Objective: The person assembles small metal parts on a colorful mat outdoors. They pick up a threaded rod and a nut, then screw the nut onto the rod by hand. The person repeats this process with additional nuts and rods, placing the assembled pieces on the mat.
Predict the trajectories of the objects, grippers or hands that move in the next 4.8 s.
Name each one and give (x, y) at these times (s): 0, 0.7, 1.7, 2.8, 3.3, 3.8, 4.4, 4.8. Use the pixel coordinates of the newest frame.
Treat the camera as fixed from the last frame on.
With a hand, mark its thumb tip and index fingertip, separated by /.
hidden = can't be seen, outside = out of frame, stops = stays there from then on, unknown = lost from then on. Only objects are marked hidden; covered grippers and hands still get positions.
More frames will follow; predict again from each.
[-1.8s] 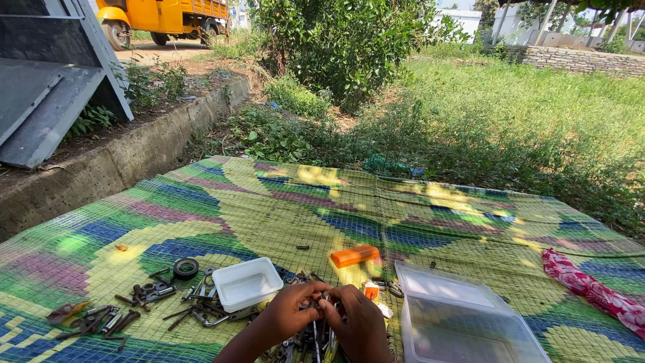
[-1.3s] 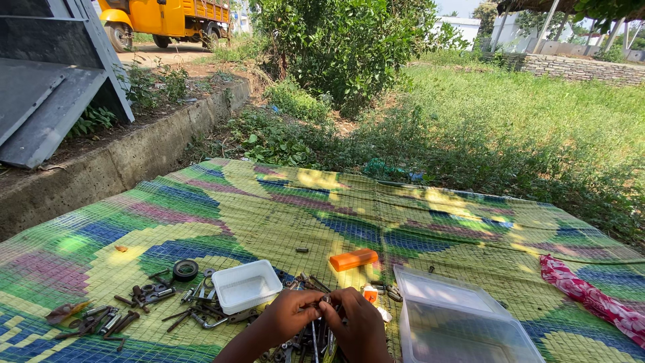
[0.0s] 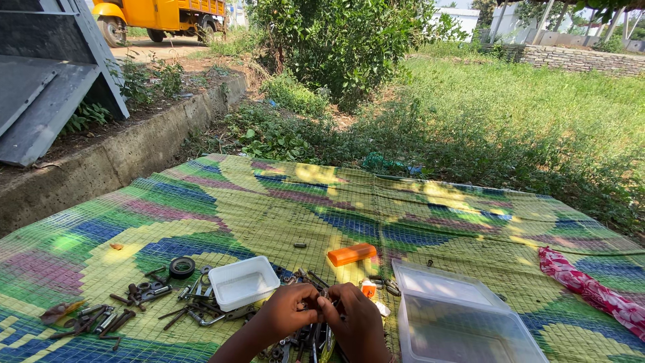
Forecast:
left hand: (322, 314)/(314, 310) (321, 308)/(322, 302) (317, 309)/(324, 284) (319, 312)/(332, 285) (321, 314)/(332, 296) (323, 318)/(332, 295) (326, 318)/(323, 312) (325, 323)/(325, 320)
right hand: (322, 301)/(333, 296) (320, 303)/(331, 298) (322, 305)/(333, 279) (320, 304)/(328, 292) (321, 304)/(329, 292) (321, 306)/(329, 288) (325, 304)/(334, 292) (326, 304)/(335, 290)

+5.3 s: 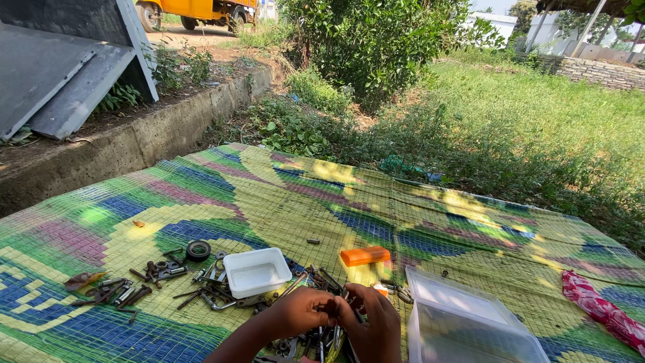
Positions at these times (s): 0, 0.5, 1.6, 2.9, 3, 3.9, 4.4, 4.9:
left hand: (332, 321)/(336, 318) (335, 318)/(344, 316) (337, 328)/(329, 312) (339, 321)/(343, 309) (337, 315)/(347, 313) (340, 321)/(348, 308) (339, 324)/(336, 305) (334, 314)/(339, 307)

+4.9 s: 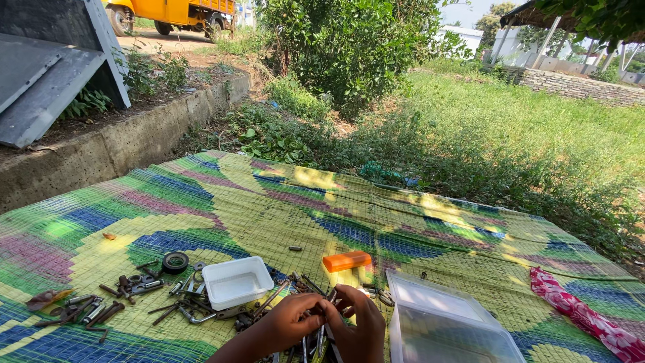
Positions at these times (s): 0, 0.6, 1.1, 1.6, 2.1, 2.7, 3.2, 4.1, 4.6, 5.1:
threaded metal rod: (330, 299) (329, 300) (329, 301) (326, 300) (327, 299) (328, 299) (325, 298) (330, 295) (323, 285) (323, 285)
left hand: (322, 319)/(327, 312) (320, 323)/(321, 304) (320, 319)/(327, 318) (325, 327)/(315, 311) (319, 317)/(320, 315) (322, 325)/(325, 321) (319, 324)/(311, 315) (326, 312)/(321, 318) (318, 301)/(315, 300) (320, 300)/(314, 296)
right hand: (325, 305)/(341, 286) (322, 306)/(340, 286) (323, 305)/(339, 287) (320, 309)/(337, 290) (321, 306)/(339, 290) (320, 307)/(338, 290) (316, 310)/(337, 282) (328, 298)/(341, 276) (377, 273)/(355, 270) (379, 276)/(358, 277)

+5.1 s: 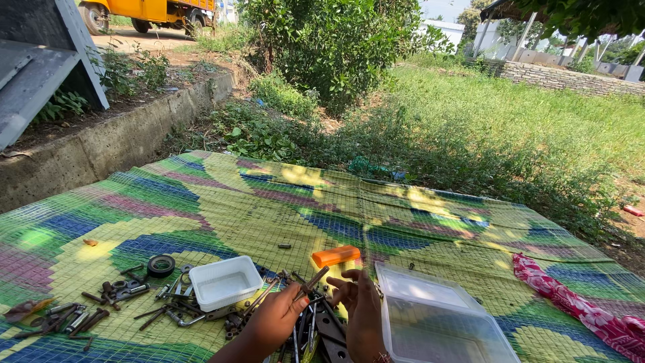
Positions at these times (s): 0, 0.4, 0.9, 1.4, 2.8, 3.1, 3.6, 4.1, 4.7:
threaded metal rod: (311, 283) (308, 280) (307, 280) (306, 280) (306, 285) (312, 290) (305, 275) stops
left hand: (308, 298)/(303, 294) (306, 297)/(299, 298) (302, 294)/(299, 294) (301, 296)/(296, 295) (299, 299)/(296, 277) (305, 304)/(302, 278) (303, 301)/(300, 274) (305, 303)/(300, 268) (303, 308)/(296, 262)
right hand: (367, 271)/(346, 273) (371, 271)/(346, 272) (356, 282)/(326, 273) (364, 275)/(331, 272) (362, 272)/(332, 269) (358, 269)/(334, 269) (342, 278)/(325, 276) (348, 276)/(324, 270) (358, 280)/(336, 282)

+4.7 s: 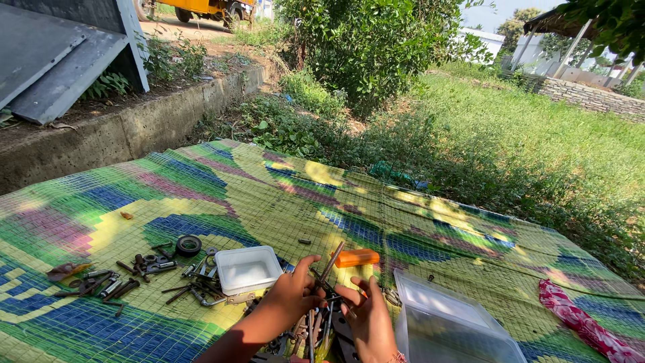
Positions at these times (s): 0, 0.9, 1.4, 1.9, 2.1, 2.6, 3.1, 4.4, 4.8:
threaded metal rod: (329, 267) (341, 291) (337, 290) (338, 289) (335, 285) (330, 285) (323, 281) (327, 277) (329, 286)
left hand: (322, 303)/(318, 257) (316, 300)/(317, 285) (309, 287)/(308, 270) (311, 281)/(306, 266) (321, 294)/(308, 259) (313, 297)/(306, 264) (295, 283)/(291, 270) (307, 285)/(304, 275) (310, 292)/(303, 276)
right hand: (376, 282)/(353, 282) (347, 287)/(345, 285) (349, 284)/(348, 284) (353, 282)/(350, 279) (349, 283)/(347, 278) (343, 281)/(342, 276) (338, 274)/(338, 270) (342, 269)/(339, 270) (343, 273)/(338, 278)

